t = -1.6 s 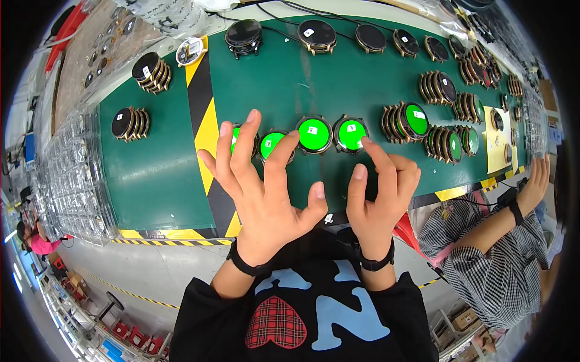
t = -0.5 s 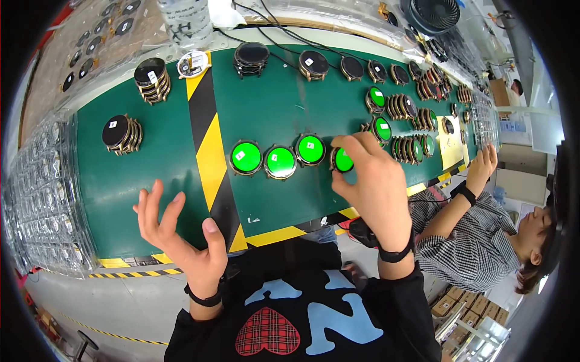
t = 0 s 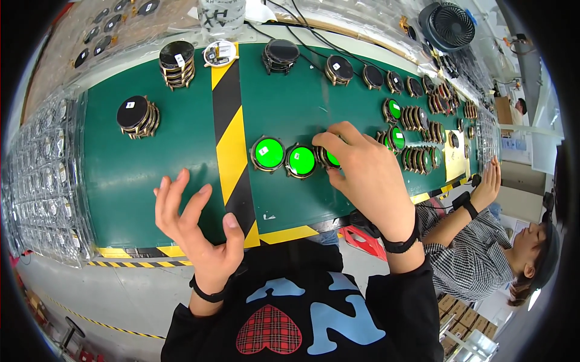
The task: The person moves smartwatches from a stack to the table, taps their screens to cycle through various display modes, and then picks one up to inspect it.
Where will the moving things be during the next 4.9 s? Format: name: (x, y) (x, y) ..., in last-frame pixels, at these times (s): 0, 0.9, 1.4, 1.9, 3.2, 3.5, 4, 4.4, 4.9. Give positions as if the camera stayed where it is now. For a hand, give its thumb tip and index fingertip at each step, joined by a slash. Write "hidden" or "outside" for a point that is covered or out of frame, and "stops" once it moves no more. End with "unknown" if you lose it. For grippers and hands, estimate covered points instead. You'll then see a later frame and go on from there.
green-screen smartwatch: (333, 156) (318, 159) (283, 148) hidden (300, 150) stops
green-screen smartwatch: (324, 156) (308, 158) (274, 149) hidden hidden hidden hidden hidden hidden
green-screen smartwatch: (301, 161) (300, 158) (264, 152) hidden hidden hidden hidden hidden hidden
green-screen gold smartwatch: (392, 110) (392, 110) (392, 110) (392, 110) (387, 110) (387, 111) (410, 117) (399, 138) (395, 143)
left hand: (223, 214)/(203, 185) (228, 217)/(217, 196) (212, 209)/(205, 193) (210, 211)/(204, 195) (195, 211)/(184, 190) stops
right hand: (337, 167)/(323, 144) (311, 170)/(307, 142) (280, 161)/(271, 131) (273, 158)/(269, 139) (390, 116)/(379, 96) (390, 120)/(380, 101) (407, 132)/(399, 107) (398, 155)/(387, 131) (392, 159)/(379, 139)

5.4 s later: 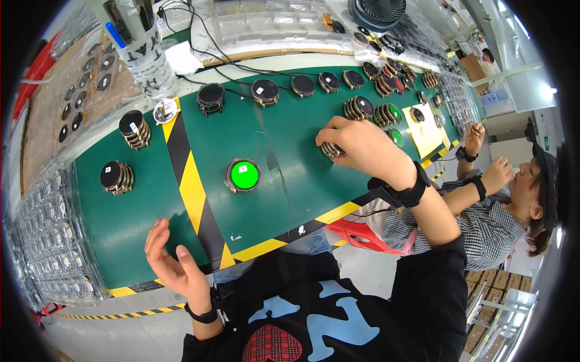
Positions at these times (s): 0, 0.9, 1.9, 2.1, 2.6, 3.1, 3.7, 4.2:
green-screen smartwatch: (244, 174) (244, 174) (308, 158) (326, 158) (336, 158) (342, 158) (348, 150) (348, 150)
green-screen smartwatch: hidden hidden (299, 159) (318, 161) (328, 163) (335, 163) stops
stack of green-screen smartwatches: (332, 149) (319, 129) (328, 119) stops
left hand: (177, 245)/(163, 232) (215, 236)/(197, 193) (280, 181)/(293, 144) (294, 179)/(308, 143) (299, 178)/(313, 144) (302, 179)/(312, 148) (256, 144)/(268, 109) (253, 109)/(265, 78)
right hand: (339, 158)/(323, 143) (324, 128)/(314, 120) (336, 201)/(342, 169) (336, 206)/(344, 177) (348, 205)/(357, 182) (343, 209)/(352, 193) (332, 220)/(340, 209) (330, 224)/(337, 213)

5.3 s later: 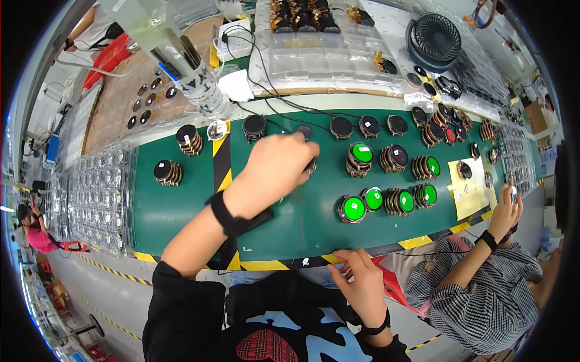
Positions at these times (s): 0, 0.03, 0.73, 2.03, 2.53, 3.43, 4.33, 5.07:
dark smartwatch with small sticker: (309, 167) (309, 172) (300, 175) (293, 195) (297, 207) (295, 205) hidden hidden
black smartwatch with small sticker: (255, 125) (255, 125) (303, 130) (300, 131) (266, 184) (263, 192) stops
dark smartwatch with long sticker: (187, 135) (187, 135) (187, 135) (187, 135) (187, 135) (187, 136) (306, 126) (260, 133)
left hand: (302, 175)/(311, 155) (301, 179)/(310, 159) (300, 146)/(306, 122) (298, 147)/(302, 116) (274, 191)/(282, 163) (183, 149)/(192, 129) (297, 137)/(308, 119) (258, 150)/(267, 119)
right hand: (332, 269)/(339, 256) (332, 268)/(338, 255) (330, 270)/(336, 256) (287, 206)/(295, 172) (289, 216)/(303, 181) (287, 217)/(300, 181) unknown

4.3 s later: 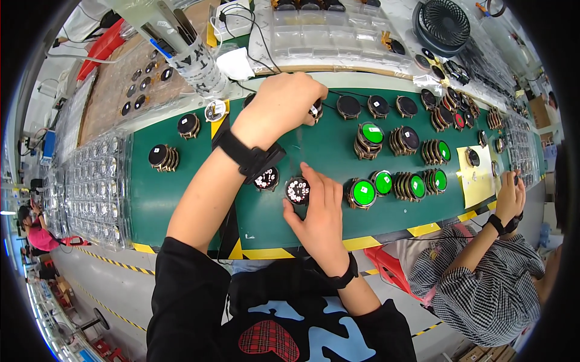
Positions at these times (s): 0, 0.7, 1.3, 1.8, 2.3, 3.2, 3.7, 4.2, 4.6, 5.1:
dark smartwatch with long sticker: (314, 112) (309, 109) (309, 109) (315, 113) (306, 144) stops
dark smartwatch with long sticker: (314, 106) (265, 112) (280, 107) (311, 111) (309, 123) (310, 111) (311, 111) (311, 111) (309, 110) (305, 139)
left hand: (303, 118)/(315, 98) (263, 130)/(272, 97) (281, 124)/(284, 98) (306, 121)/(309, 102) (306, 137)/(310, 116) (304, 124)/(314, 94) (308, 124)/(311, 96) (308, 123)/(312, 97) (305, 123)/(310, 101) (236, 141)/(244, 116)

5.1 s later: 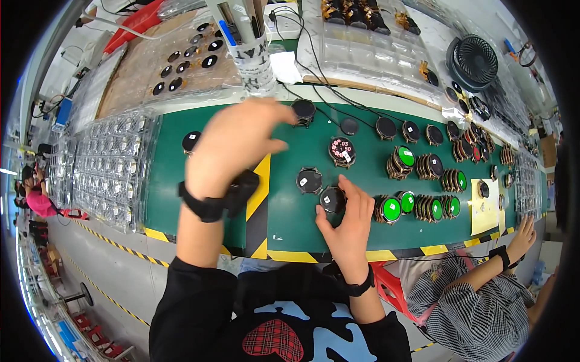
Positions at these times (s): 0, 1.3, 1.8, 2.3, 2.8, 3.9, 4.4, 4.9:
dark smartwatch with long sticker: (342, 159) (342, 159) (342, 159) (342, 159) (342, 159) hidden (284, 178) (283, 175)
dark smartwatch with long sticker: (342, 150) (342, 150) (342, 150) (342, 150) (342, 150) (345, 163) (278, 175) (253, 175)
short stack of gold smartwatches: hidden (228, 117) (238, 122) (353, 121) (358, 127) (350, 122) stops
left hand: (275, 143)/(286, 120) (220, 132)/(230, 103) (234, 134)/(242, 115) (344, 133)/(351, 117) (343, 135)/(352, 121) (331, 167)/(348, 154) (275, 186)/(285, 166) (257, 191)/(261, 167)
right hand: (323, 210)/(343, 177) (320, 207)/(340, 174) (321, 211)/(342, 180) (317, 207)/(338, 176) (319, 207)/(339, 176) (316, 208)/(336, 181) (323, 205)/(346, 179) (326, 198)/(347, 174)

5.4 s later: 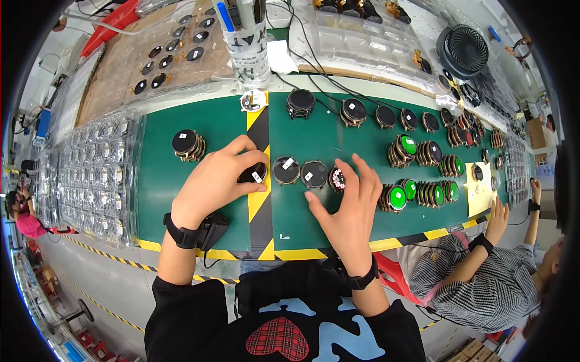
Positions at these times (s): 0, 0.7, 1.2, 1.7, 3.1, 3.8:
left hand: (260, 189)/(264, 166) (266, 186)/(271, 152) (283, 193)/(293, 163) (263, 202)/(269, 160) (245, 226)/(241, 204) (231, 225)/(226, 200)
right hand: (316, 195)/(340, 166) (310, 194)/(330, 168) (324, 214)/(355, 179) (324, 204)/(331, 172) (295, 215)/(317, 179) (270, 237)/(267, 205)

